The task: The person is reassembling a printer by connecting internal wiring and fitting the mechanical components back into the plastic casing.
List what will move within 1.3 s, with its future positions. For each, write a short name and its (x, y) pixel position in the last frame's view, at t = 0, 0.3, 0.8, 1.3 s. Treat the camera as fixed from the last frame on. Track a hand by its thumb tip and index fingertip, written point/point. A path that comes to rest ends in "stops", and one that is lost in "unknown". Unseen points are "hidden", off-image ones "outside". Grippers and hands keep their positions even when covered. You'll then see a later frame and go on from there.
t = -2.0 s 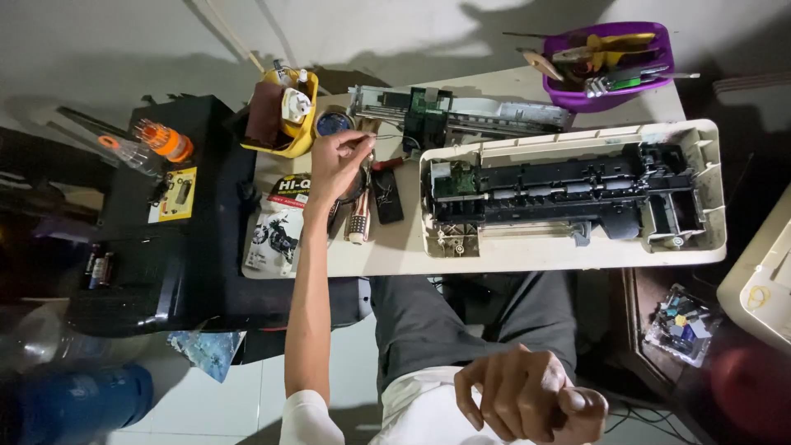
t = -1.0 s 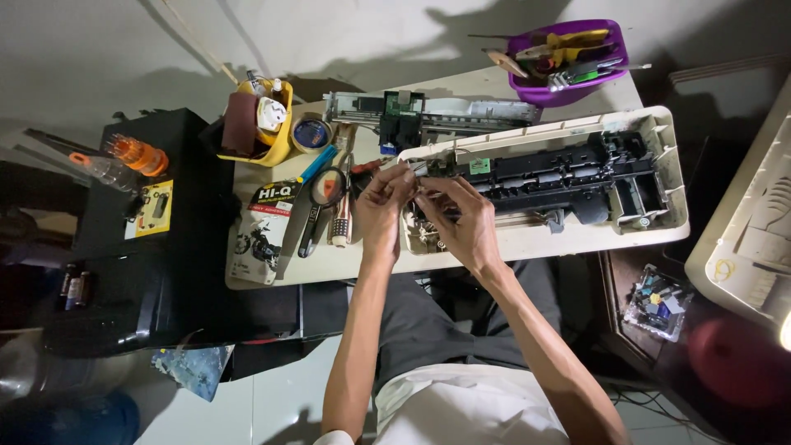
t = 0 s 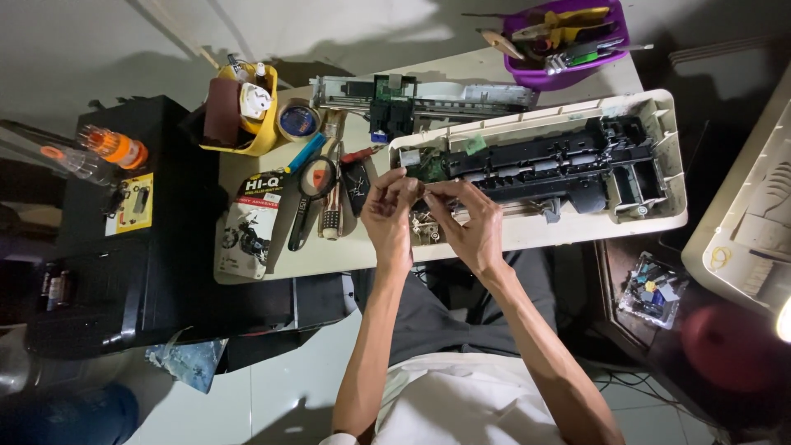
small green circuit board with wires: (475, 145) (483, 206) (494, 196) (445, 243)
left hand: (411, 183)/(402, 171) (420, 213)/(410, 191) (427, 237)/(425, 223) (422, 189)/(426, 177)
right hand: (427, 196)/(426, 190) (427, 220)/(425, 209) (464, 200)/(449, 180) (417, 239)/(413, 210)

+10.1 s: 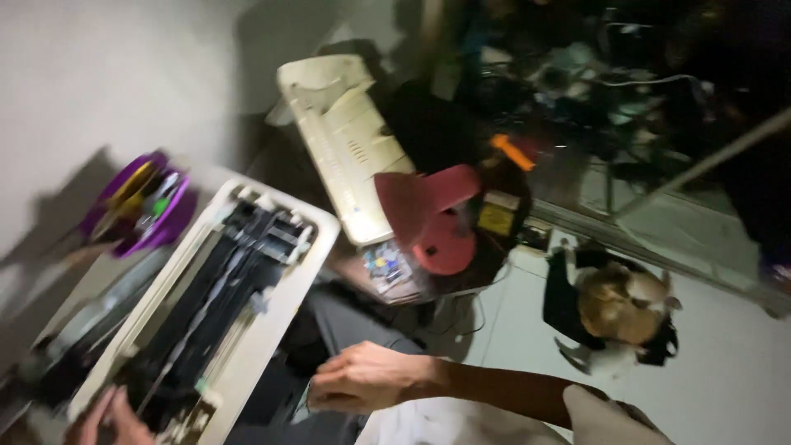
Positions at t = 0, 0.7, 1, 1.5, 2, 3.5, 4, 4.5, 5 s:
small green circuit board with wires: hidden hidden hidden hidden hidden (273, 424) (261, 420) (259, 434) (256, 444)
left hand: (112, 387)/(112, 392) (126, 426)/(124, 423) (126, 412)/(120, 410) (112, 436)/(109, 433) (95, 444)/(63, 442) outside outside outside outside
right hand: (317, 408)/(320, 403) (172, 440)/(146, 403) (157, 413)/(145, 402) (127, 425)/(116, 422) (78, 430)/(70, 422) outside outside outside outside

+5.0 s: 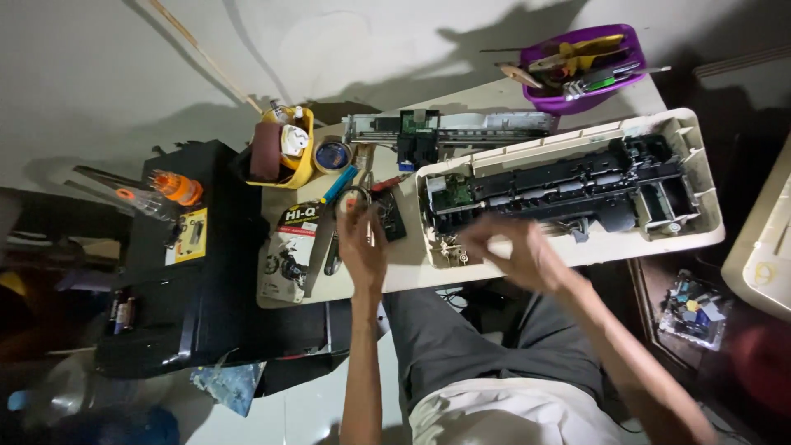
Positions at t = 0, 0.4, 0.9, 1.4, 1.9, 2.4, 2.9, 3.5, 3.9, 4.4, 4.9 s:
printer carriage rail assembly: (446, 129) (447, 129) (448, 128) (439, 123) (425, 97) (489, 108) (521, 118) (531, 125) (530, 130) stops
left hand: (373, 218)/(380, 207) (408, 249)/(417, 238) (407, 249)/(418, 241) (405, 249)/(416, 243) (411, 245)/(416, 236) (402, 200)/(386, 180) (433, 175)/(436, 170) (431, 188)/(436, 195) (437, 196)/(441, 192) (450, 189)/(450, 184) (445, 188)/(446, 183)
right hand: (465, 247)/(460, 237) (467, 145)/(462, 101) (470, 149)/(460, 110) (460, 141)/(448, 98) (453, 126)/(439, 71) (529, 142)/(511, 70) (561, 147)/(548, 81) (570, 155)/(556, 90) (578, 157)/(563, 90) (580, 164)/(560, 101) (574, 162)/(556, 100)

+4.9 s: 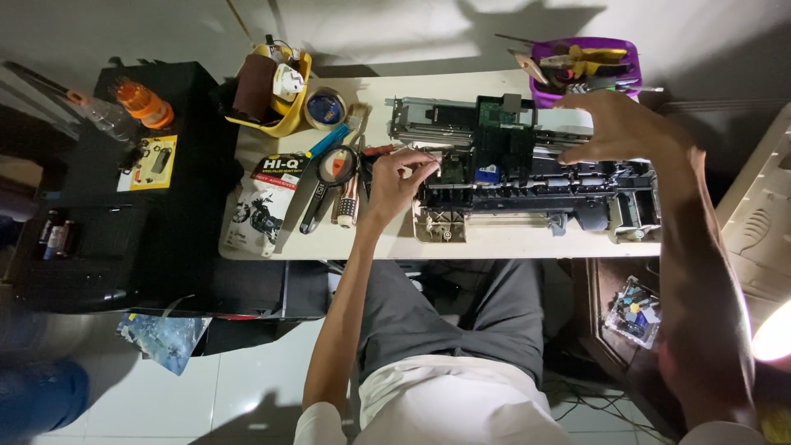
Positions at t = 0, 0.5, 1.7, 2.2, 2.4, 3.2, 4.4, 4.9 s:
printer carriage rail assembly: (528, 130) (526, 127) (524, 125) (522, 121) (518, 113) (441, 88) (447, 92) (433, 98)
left hand: (439, 165)/(441, 160) (440, 163)/(442, 158) (433, 169)/(432, 164) (421, 162)/(421, 157) (409, 161)/(410, 152) (376, 185)/(370, 183) (373, 182)/(366, 182) (357, 193)/(358, 197)
right hand: (562, 162)/(556, 100) (562, 161)/(556, 100) (556, 155)/(551, 98) (554, 154)/(549, 96) (548, 151)/(543, 88) (468, 119)/(468, 59) (463, 131)/(471, 93) (447, 124)/(449, 86)

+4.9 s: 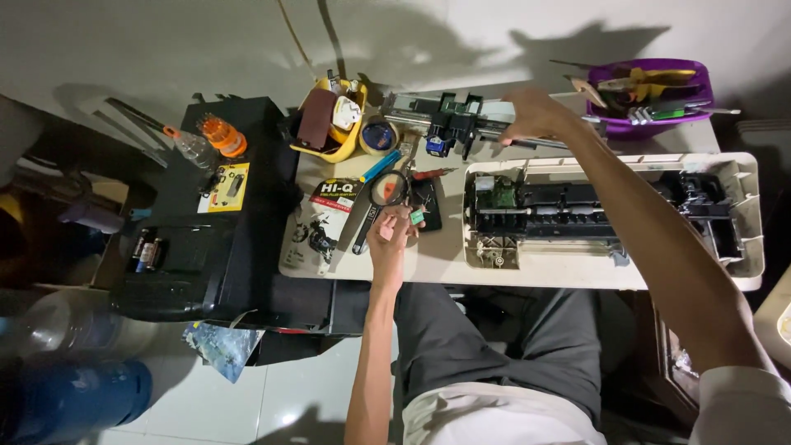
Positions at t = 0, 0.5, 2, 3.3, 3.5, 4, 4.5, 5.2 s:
small green circuit board with wires: (417, 216) (416, 222) (450, 222) hidden hidden hidden hidden hidden
left hand: (408, 213)/(410, 217) (407, 214)/(408, 216) (448, 210)/(452, 216) (467, 211)/(467, 203) (467, 208)/(468, 200) (458, 201)/(461, 193) (477, 216)/(476, 207) (504, 243)/(500, 236)
right hand: (497, 146)/(499, 109) (497, 151)/(496, 119) (498, 191)/(490, 183) (506, 182)/(495, 179) (505, 185)/(495, 180) (501, 183)/(495, 176) (504, 186)/(495, 179) (503, 184)/(501, 187)

